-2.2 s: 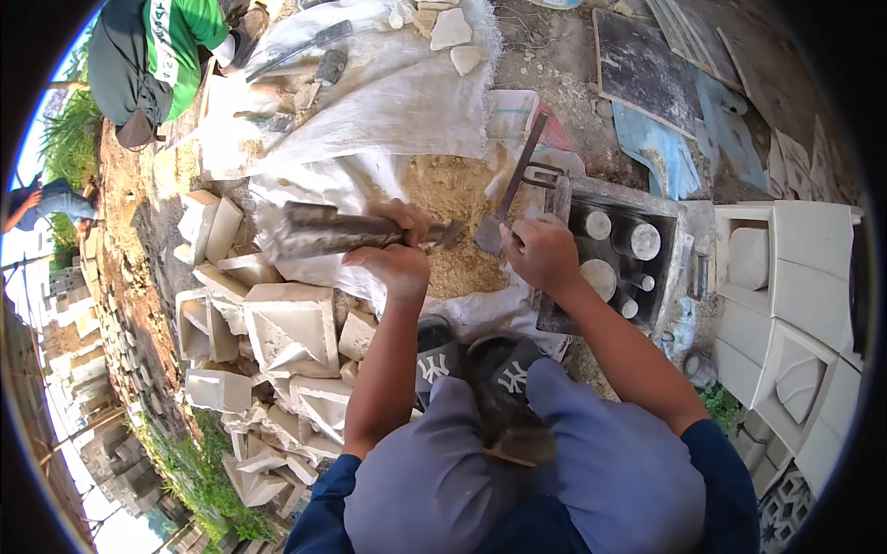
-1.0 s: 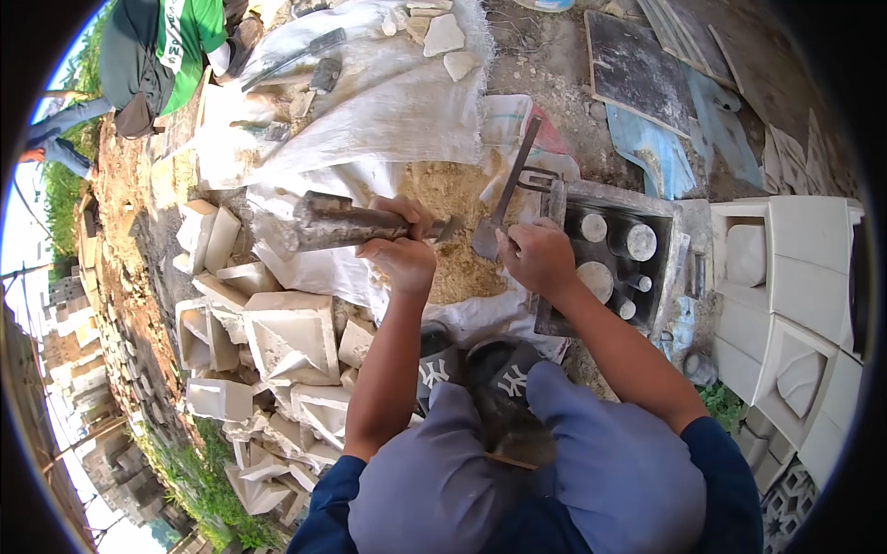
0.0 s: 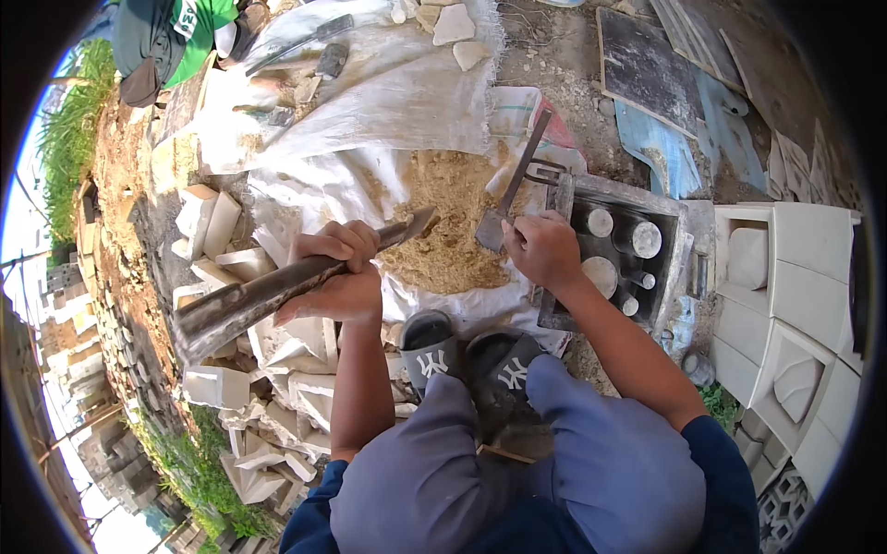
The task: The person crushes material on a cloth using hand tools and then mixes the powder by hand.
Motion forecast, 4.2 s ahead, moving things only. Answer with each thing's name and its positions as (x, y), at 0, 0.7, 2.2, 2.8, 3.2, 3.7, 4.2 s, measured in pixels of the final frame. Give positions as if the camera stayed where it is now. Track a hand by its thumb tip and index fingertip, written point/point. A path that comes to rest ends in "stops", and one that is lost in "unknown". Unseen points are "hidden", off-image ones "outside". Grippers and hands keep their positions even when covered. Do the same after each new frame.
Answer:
thick metal pounding bar with flat blade: (308, 274) (302, 293) (363, 291) (357, 262) (341, 263) (351, 248) (360, 238)
left hand: (273, 328)/(343, 250) (266, 348)/(335, 271) (420, 296)/(380, 268) (416, 297)/(378, 272) (425, 299)/(370, 273) unknown
right hand: (508, 228)/(525, 242) (511, 229)/(526, 242) (361, 244)/(392, 288) (332, 214)/(368, 246) (314, 204)/(354, 241) (320, 202)/(358, 233) (329, 192)/(356, 219)

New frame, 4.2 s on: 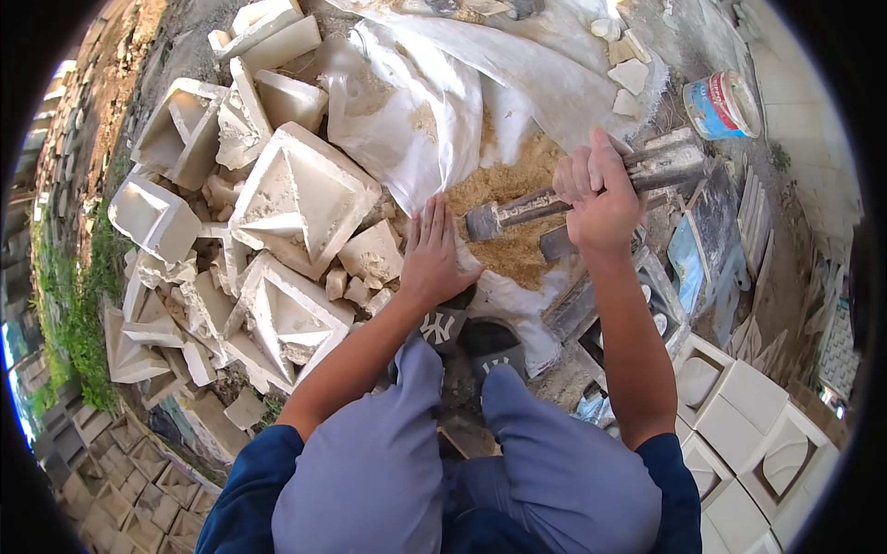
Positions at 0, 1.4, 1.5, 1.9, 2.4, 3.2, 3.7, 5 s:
thick metal pounding bar with flat blade: (585, 193) (611, 244) (629, 250) (623, 276) (632, 307) (638, 313) (628, 318) (636, 312)
right hand: (595, 135)/(600, 177) (615, 205)/(617, 245) (663, 201)/(655, 244) (656, 242)/(646, 278) (654, 285)/(640, 321) (667, 296)/(648, 330) (641, 304)/(630, 326) (656, 290)/(641, 323)

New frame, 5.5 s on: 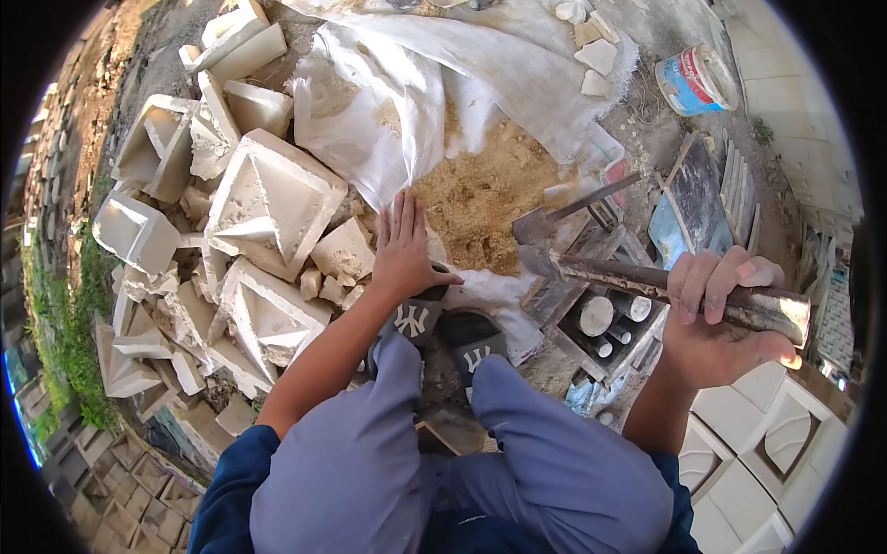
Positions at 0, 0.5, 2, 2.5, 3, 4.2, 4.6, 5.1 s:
thick metal pounding bar with flat blade: (665, 285) (605, 289) (606, 304) (616, 312) (621, 329) (616, 307) (601, 317) (596, 332)
right hand: (791, 372)/(748, 270) (719, 321)/(629, 297) (637, 302)/(636, 324) (663, 309)/(658, 332) (607, 300)/(609, 323) (591, 277)/(591, 302) (575, 285)/(576, 309) (573, 292)/(577, 315)

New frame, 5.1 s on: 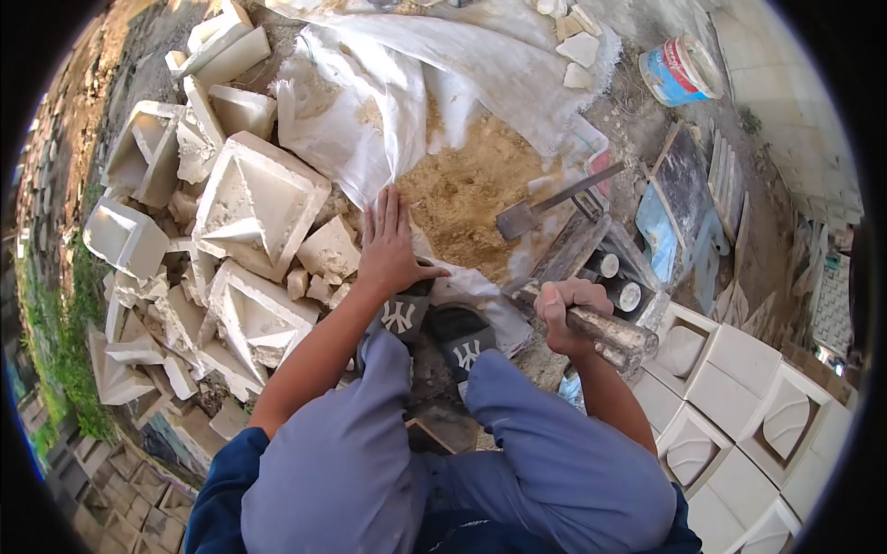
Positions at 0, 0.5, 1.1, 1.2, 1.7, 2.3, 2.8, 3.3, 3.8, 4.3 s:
thick metal pounding bar with flat blade: (582, 320) (588, 317) (604, 316) (615, 339) (613, 321) (600, 301) (606, 295) (611, 306) (615, 318) (587, 306)
right hand: (557, 280)/(562, 304) (550, 286)/(562, 308) (583, 298)/(596, 320) (595, 311)/(612, 333) (599, 305)/(613, 323) (578, 287)/(596, 303) (589, 277)/(605, 294) (598, 292)/(611, 309) (600, 301)/(614, 315) (575, 287)/(587, 305)

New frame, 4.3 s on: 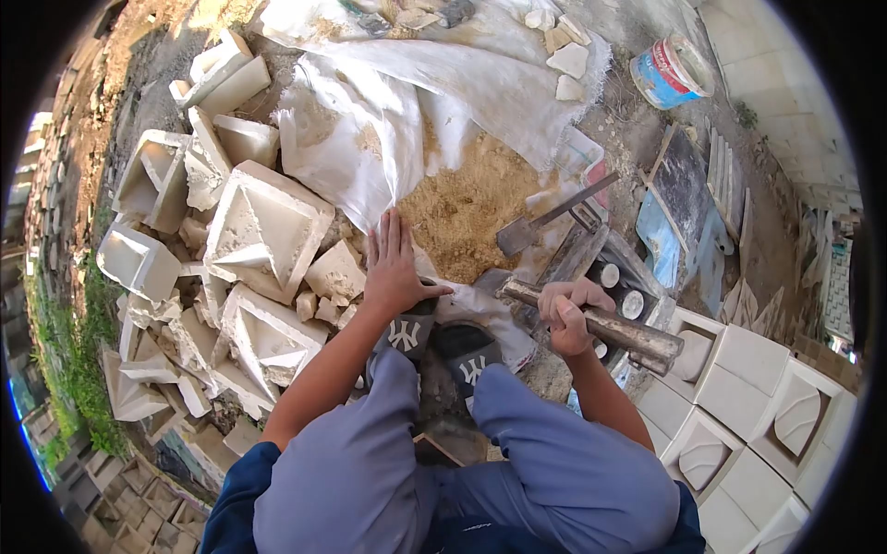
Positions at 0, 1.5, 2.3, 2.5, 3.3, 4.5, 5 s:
thick metal pounding bar with flat blade: (582, 317) (584, 321) (556, 279) (583, 307) (606, 197) (533, 226) (600, 184)
right hand: (569, 299)/(582, 317) (616, 268)/(644, 160) (561, 213)/(550, 203) (605, 219)/(583, 212) (674, 114)/(670, 200) (636, 89)/(625, 189) (733, 55)/(718, 142)

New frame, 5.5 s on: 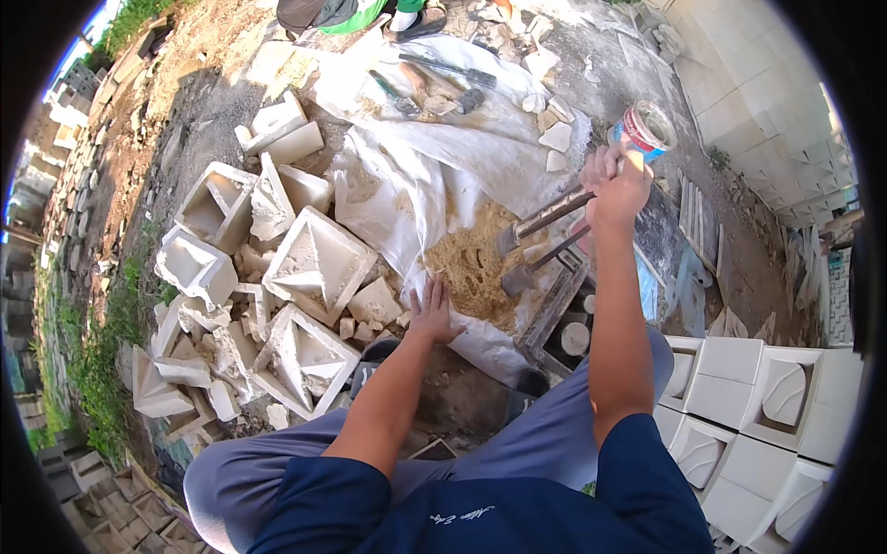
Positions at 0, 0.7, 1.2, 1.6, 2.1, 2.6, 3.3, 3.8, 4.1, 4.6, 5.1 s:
thick metal pounding bar with flat blade: (564, 206) (552, 208) (570, 205) (584, 204) (572, 224) (570, 232) (574, 230) (573, 214) (548, 220) (570, 224) (575, 222)
right hand: (622, 141)/(612, 172) (586, 154)/(579, 184) (611, 159)/(600, 185) (629, 156)/(616, 186) (623, 173)/(610, 202) (621, 184)/(605, 214) (613, 177)/(597, 213) (632, 166)/(611, 197) (578, 172)/(569, 205) (616, 166)/(603, 200) (630, 166)/(611, 200)

